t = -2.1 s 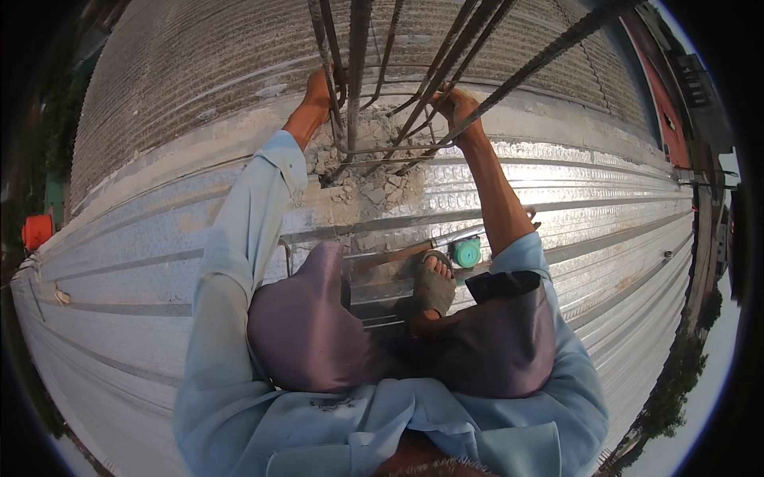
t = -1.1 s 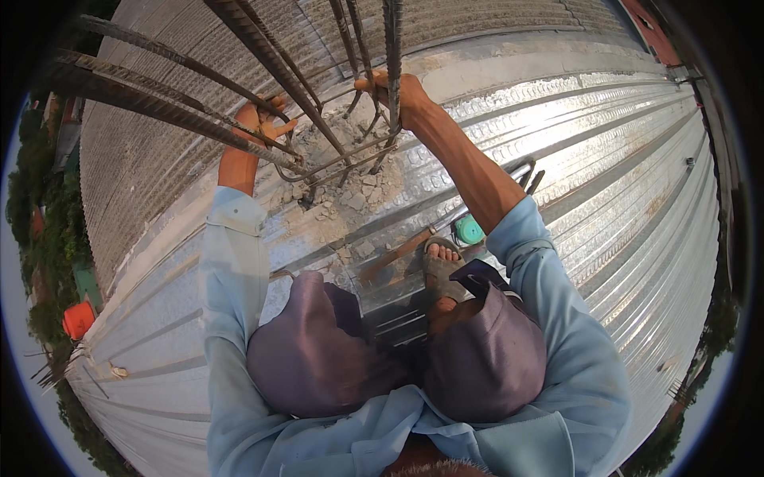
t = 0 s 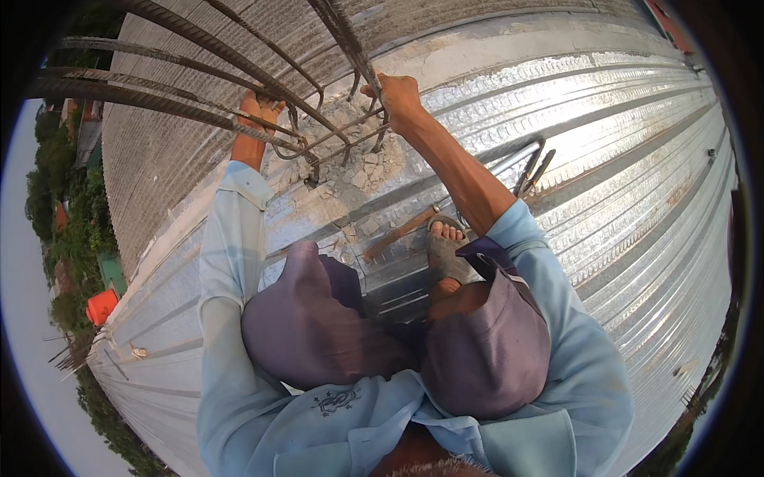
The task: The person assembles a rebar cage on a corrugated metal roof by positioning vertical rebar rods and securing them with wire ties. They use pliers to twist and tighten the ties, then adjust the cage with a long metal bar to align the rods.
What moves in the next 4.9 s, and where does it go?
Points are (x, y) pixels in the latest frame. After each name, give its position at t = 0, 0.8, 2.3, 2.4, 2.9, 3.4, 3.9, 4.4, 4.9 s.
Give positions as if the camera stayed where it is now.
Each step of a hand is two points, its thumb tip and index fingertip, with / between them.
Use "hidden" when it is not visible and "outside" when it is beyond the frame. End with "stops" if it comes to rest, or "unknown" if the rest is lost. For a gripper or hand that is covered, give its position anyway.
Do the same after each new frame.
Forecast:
long rusty metal bar: hidden hidden (303, 424) (303, 424) (392, 403) (411, 414) (405, 465) outside (424, 191)
rectangular rebar stirrup: (328, 124) (325, 126) (307, 115) stops
left hand: (250, 86)/(268, 85) (250, 83)/(268, 81) (245, 311)/(250, 303) (275, 363)/(279, 356) (416, 390)/(418, 399) (419, 401)/(427, 402) (387, 420)/(390, 421) (352, 444)/(366, 444) (445, 165)/(455, 165)
right hand: (370, 79)/(364, 87) (374, 65)/(367, 87) (438, 187)/(438, 182) (426, 194)/(428, 187) (396, 244)/(401, 241) (479, 191)/(483, 186) (519, 245)/(520, 238) (540, 379)/(523, 349) (596, 122)/(592, 100)

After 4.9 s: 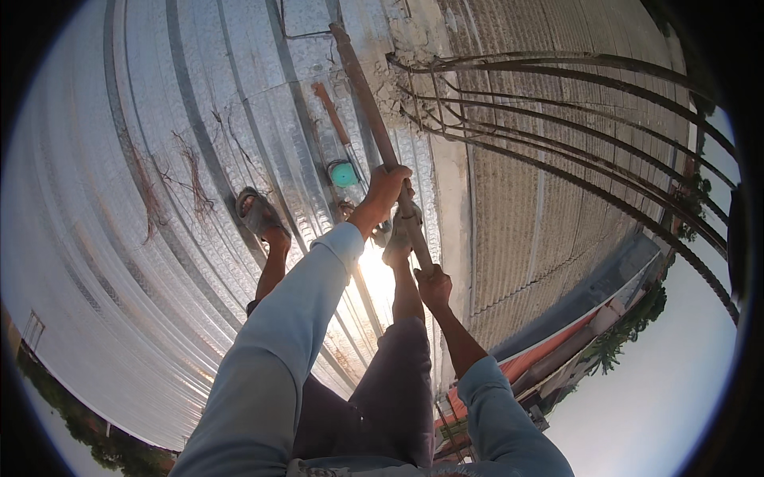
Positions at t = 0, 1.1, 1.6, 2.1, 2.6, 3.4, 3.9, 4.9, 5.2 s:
long rusty metal bar: (384, 149) (424, 164) (425, 163) (423, 177) (425, 180) (437, 186) (427, 174) (420, 173) (424, 185)
long ribbed rebar rod: (573, 60) (573, 60) (573, 60) (573, 60) (615, 50) (607, 27) (602, 17) hidden hidden
left hand: (410, 170)/(408, 175) (444, 179)/(436, 182) (442, 175)/(436, 180) (439, 134)/(418, 116) (616, 71)/(597, 44) (605, 24)/(569, 5) (615, 41)/(580, 19) unknown
right hand: (414, 273)/(426, 273) (429, 277)/(433, 280) (423, 267)/(428, 272) (431, 276)/(437, 280) (436, 286)/(433, 282) (445, 281)/(446, 282) (438, 286)/(444, 287) (426, 277)/(430, 276) (430, 282)/(429, 283)

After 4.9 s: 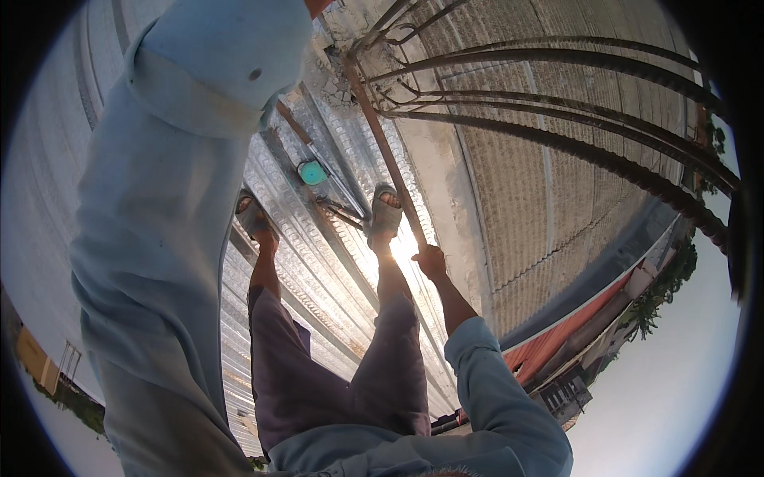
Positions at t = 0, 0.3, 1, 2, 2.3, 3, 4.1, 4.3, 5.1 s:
long rusty metal bar: (388, 155) (393, 164) (390, 159) (386, 159) (359, 157) (264, 118) (261, 90) (244, 95) (244, 95)
right hand: (412, 260)/(417, 258) (416, 264)/(416, 266) (416, 272)/(421, 273) (409, 267)/(414, 267) (397, 265)/(403, 263) (319, 201)/(330, 198) (306, 137)/(317, 128) (305, 124)/(316, 112) (246, 195)/(240, 188)

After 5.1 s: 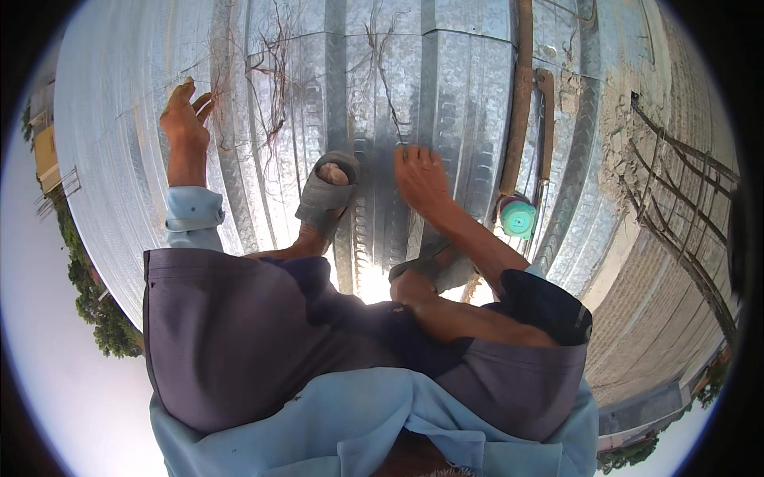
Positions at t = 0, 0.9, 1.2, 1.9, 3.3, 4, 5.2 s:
thin tie wire: (389, 101) (509, 68) (519, 93) (580, 280) hidden hidden (613, 310)
left hand: (186, 83)/(189, 81) (446, 108)/(438, 107) (422, 140)/(419, 143) (439, 177)/(433, 181) (662, 97)/(666, 91) (646, 82)/(651, 83) (683, 252)/(694, 239)
right hand: (406, 168)/(405, 152) (523, 68)/(521, 52) (529, 84)/(528, 73) (580, 280)/(581, 272) (545, 302)/(543, 303) (525, 286)/(524, 282) (658, 301)/(660, 286)

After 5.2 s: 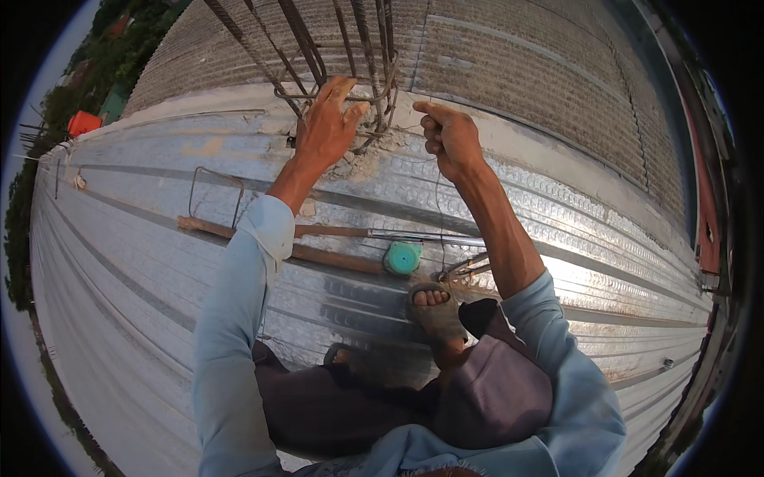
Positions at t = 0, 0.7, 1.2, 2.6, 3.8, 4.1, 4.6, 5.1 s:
thin tie wire: (437, 179) (403, 150) (400, 151) (391, 126) (354, 189) (352, 191) (389, 155) (389, 153)
left hand: (362, 102)/(352, 85) (365, 105)/(371, 102) (374, 106)/(364, 110) (372, 71)/(373, 70) (350, 155)/(360, 165) (347, 151)/(355, 162) (365, 133)/(364, 141) (364, 128)/(361, 126)
right hand: (427, 107)/(415, 107) (391, 82)/(388, 93) (388, 84)/(385, 98) (402, 118)/(383, 126) (354, 191)/(368, 218) (349, 201)/(362, 221) (397, 163)/(393, 168) (400, 157)/(395, 161)

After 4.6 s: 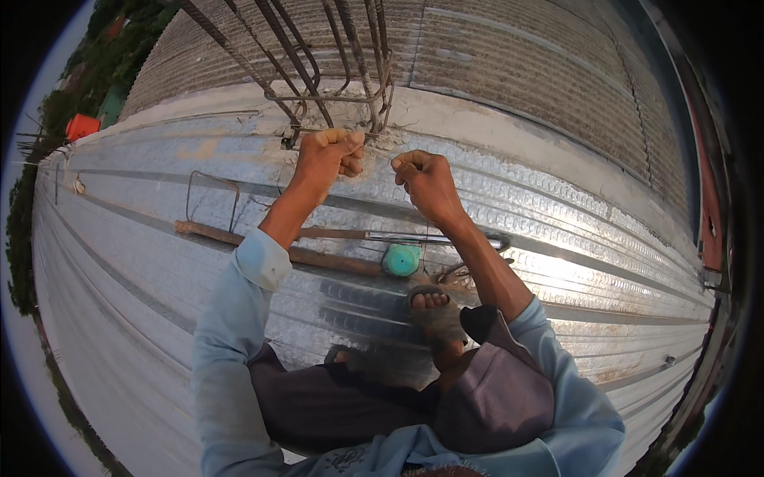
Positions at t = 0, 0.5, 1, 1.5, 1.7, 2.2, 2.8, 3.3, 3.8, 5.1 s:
thin tie wire: (388, 157) (388, 155) (404, 146) (412, 136) (404, 141) (392, 149) (383, 155) (432, 168) (420, 172) (393, 178)
left hand: (362, 135)/(361, 143) (361, 129)/(359, 126) (360, 128)/(363, 146) (351, 108)/(367, 119) (373, 111)/(375, 120) (365, 124)/(371, 122) (365, 125)/(368, 122) (361, 116)/(363, 102) (360, 112)/(360, 117) (374, 125)/(372, 132)
right hand: (396, 165)/(392, 170) (399, 159)/(394, 163) (408, 142)/(400, 150) (419, 140)/(417, 138) (411, 145)/(410, 142) (402, 153)/(395, 156) (393, 163)/(389, 158) (411, 119)/(402, 121) (402, 112)/(396, 118) (376, 107)/(374, 104)

